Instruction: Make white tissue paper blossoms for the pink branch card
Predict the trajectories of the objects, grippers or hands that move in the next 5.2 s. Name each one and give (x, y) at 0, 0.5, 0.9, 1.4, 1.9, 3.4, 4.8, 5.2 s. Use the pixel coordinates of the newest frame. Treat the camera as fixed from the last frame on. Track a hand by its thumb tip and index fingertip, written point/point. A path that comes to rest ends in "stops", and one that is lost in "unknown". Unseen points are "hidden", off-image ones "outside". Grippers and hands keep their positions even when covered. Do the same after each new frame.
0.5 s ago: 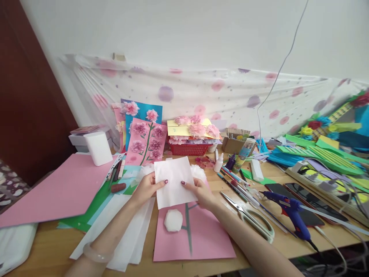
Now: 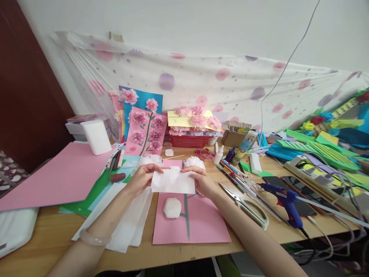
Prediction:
white tissue paper sheet: (174, 181) (176, 171) (176, 171) (174, 170) (173, 180) (181, 177) (185, 169) (187, 176)
left hand: (163, 174)/(161, 171) (159, 168)/(160, 163) (161, 167)/(158, 168) (160, 165)/(149, 164) (173, 173)/(167, 164) (173, 162)/(164, 158) (177, 175)/(169, 171) (178, 178)/(169, 176)
right hand: (187, 174)/(184, 173) (189, 171)/(188, 171) (190, 173)/(193, 175) (191, 178)/(193, 174) (181, 176)/(179, 174) (189, 167)/(188, 178) (188, 173)/(189, 167) (194, 168)/(190, 170)

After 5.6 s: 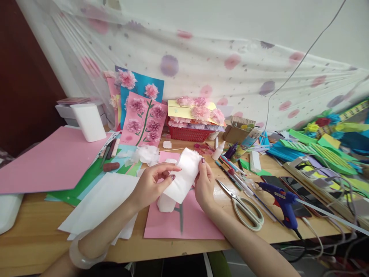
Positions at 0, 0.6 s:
left hand: (173, 177)/(179, 172) (177, 177)/(178, 158)

